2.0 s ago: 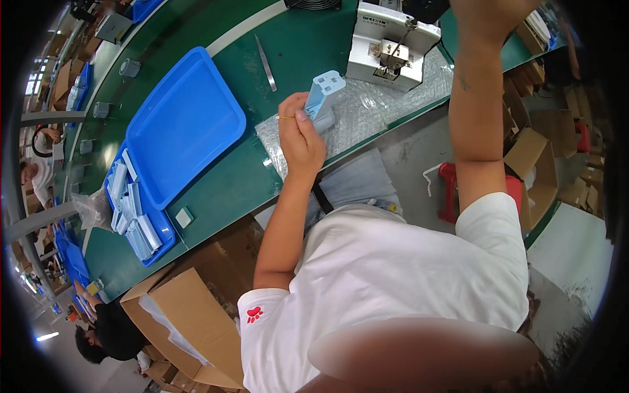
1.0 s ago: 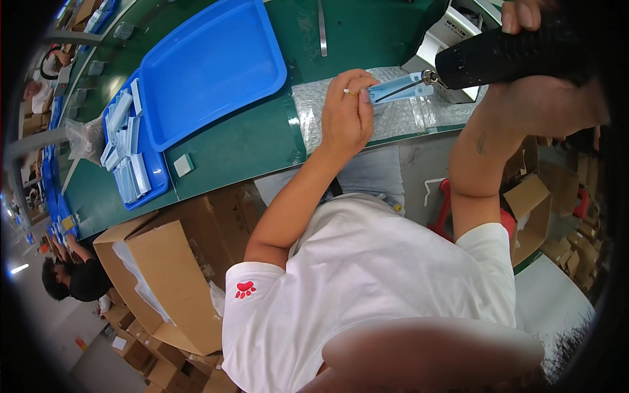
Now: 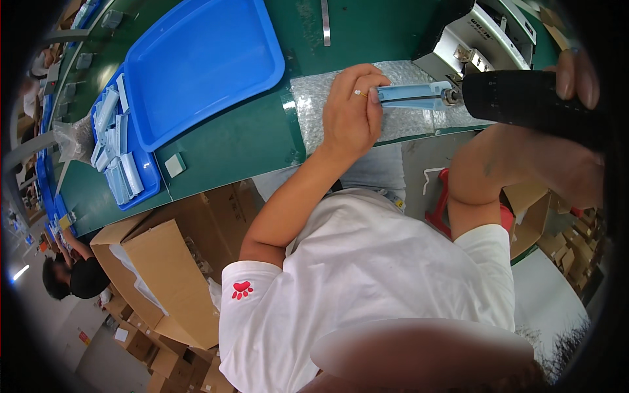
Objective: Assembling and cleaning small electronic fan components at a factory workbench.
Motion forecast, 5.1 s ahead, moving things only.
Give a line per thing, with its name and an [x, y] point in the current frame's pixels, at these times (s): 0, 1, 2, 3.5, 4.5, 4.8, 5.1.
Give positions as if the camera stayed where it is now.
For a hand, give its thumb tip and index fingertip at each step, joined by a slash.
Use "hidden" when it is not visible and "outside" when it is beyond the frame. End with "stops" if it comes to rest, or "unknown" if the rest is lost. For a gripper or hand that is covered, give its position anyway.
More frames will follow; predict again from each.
light blue fan head with handle attached: [401, 96] [395, 84] [400, 90] [311, 35] outside stops
black electric screwdriver: [526, 100] [566, 87] hidden [574, 70] hidden hidden hidden
left hand: [373, 90]/[384, 83] [361, 81]/[371, 72] [371, 87]/[381, 80] [292, 28]/[309, 36] outside outside outside

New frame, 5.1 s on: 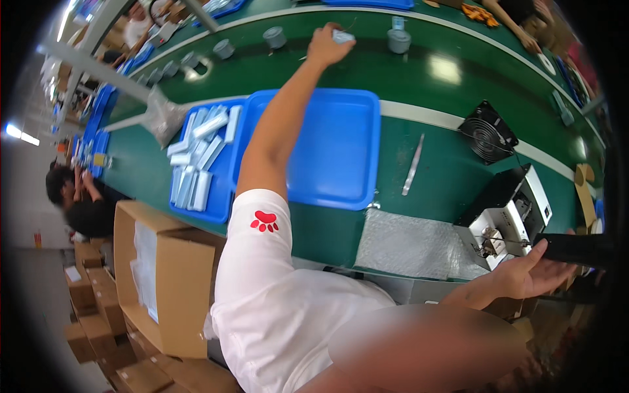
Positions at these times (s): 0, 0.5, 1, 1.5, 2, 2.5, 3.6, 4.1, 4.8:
black electric screwdriver: [575, 249] [581, 229] stops
round light blue fan head with wire: [340, 40] [247, 198] [248, 255] [243, 254] [212, 181] [335, 283] [288, 165] [404, 198] [393, 155]
light blue fan handle shell: hidden hidden hidden hidden hidden hidden [359, 53] [476, 88] [483, 135]
small pale square block: [252, 211] [252, 211] [267, 202] [288, 188] [314, 172] [254, 229] stops
left hand: [350, 44]/[338, 30] [220, 183]/[241, 178] [223, 242]/[243, 239] [218, 245]/[233, 237] [170, 176]/[188, 158] [342, 303]/[354, 271] [278, 136]/[291, 126] [426, 160]/[437, 180] [429, 179]/[416, 140]
right hand: [548, 244]/[576, 255] [314, 195]/[304, 180] [258, 210]/[242, 200] [274, 214]/[264, 199] [319, 190]/[302, 156] [264, 236]/[258, 226] [333, 78]/[363, 28] [504, 111]/[503, 54] [489, 158]/[524, 71]

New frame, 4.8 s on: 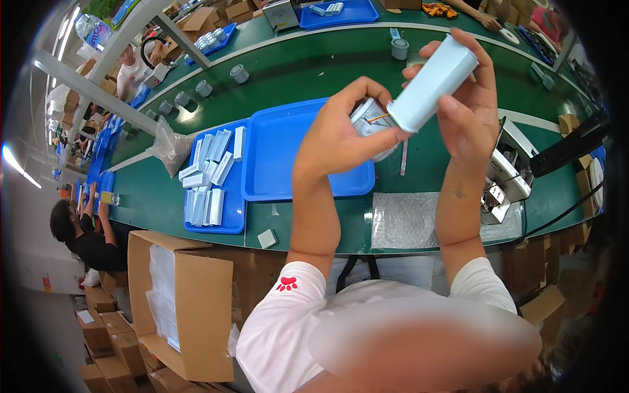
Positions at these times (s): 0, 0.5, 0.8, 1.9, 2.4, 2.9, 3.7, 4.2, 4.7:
black electric screwdriver: [570, 147] [570, 147] [570, 147] [570, 147] [570, 147] [570, 147] [543, 184] [523, 183] [511, 181]
round light blue fan head with wire: [374, 126] [364, 103] [367, 101] [382, 91] [382, 76] [423, 133] [413, 213] [414, 216] hidden
light blue fan handle shell: [433, 84] [413, 104] [410, 113] [420, 107] [435, 47] [450, 115] [442, 218] stops
left hand: [406, 133]/[388, 111] [410, 139]/[373, 88] [403, 131]/[374, 84] [416, 115]/[393, 76] [421, 130]/[422, 95] [418, 132]/[413, 126] [422, 203]/[427, 202] [419, 209]/[425, 209] [418, 207]/[425, 207]
right hand: [443, 96]/[448, 28] [418, 121]/[428, 67] [411, 127]/[418, 83] [418, 128]/[435, 78] [416, 85]/[409, 52] [429, 141]/[433, 112] [604, 152]/[593, 143] [581, 148]/[561, 135] [575, 163]/[520, 133]

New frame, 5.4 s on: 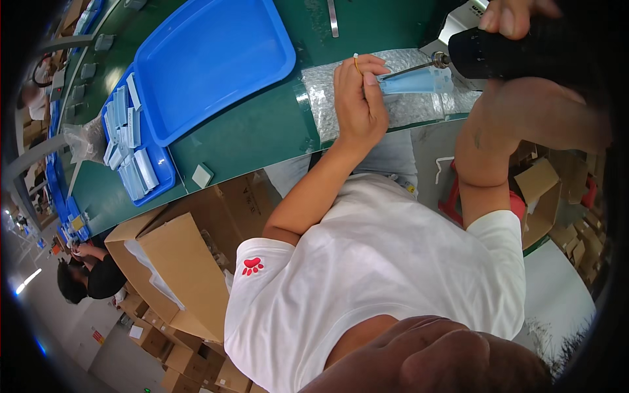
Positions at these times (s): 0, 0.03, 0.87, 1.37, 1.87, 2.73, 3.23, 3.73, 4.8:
black electric screwdriver: [511, 53] [510, 52] [528, 79] [555, 97] [576, 115] [531, 73] [555, 74] hidden [524, 85]
light blue fan handle shell: [413, 82] [412, 81] [415, 83] [387, 61] [401, 71] [408, 76] [391, 64] [394, 74] [419, 83]
left hand: [370, 73]/[381, 71] [369, 72]/[381, 71] [372, 73]/[383, 72] [349, 66]/[365, 62] [363, 69]/[376, 67] [366, 71]/[376, 70] [358, 64]/[369, 64] [356, 71]/[366, 69] [374, 73]/[385, 71]

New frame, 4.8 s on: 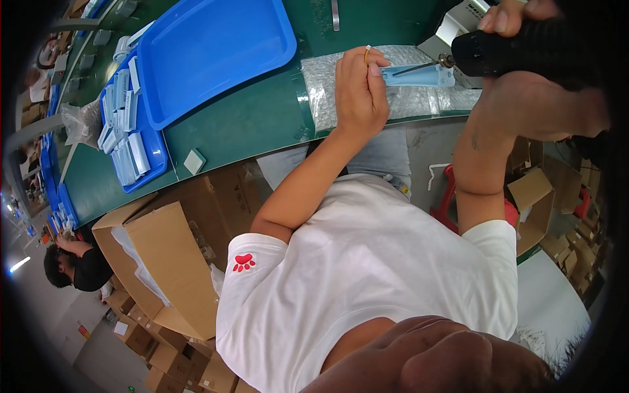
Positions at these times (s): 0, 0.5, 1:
black electric screwdriver: [516, 51] [530, 62] [582, 90]
light blue fan handle shell: [417, 76] [417, 64] outside
left hand: [373, 64]/[384, 63] [375, 63]/[380, 58] outside

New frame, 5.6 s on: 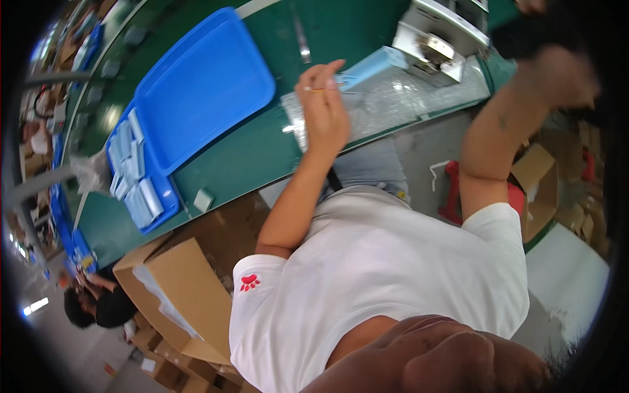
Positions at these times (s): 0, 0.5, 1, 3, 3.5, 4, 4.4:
light blue fan head with handle attached: [364, 72] [369, 84] [379, 84] [385, 83] [381, 82] [378, 80] [376, 78]
left hand: [330, 81]/[342, 69] [337, 89]/[348, 79] [345, 91]/[357, 82] stops

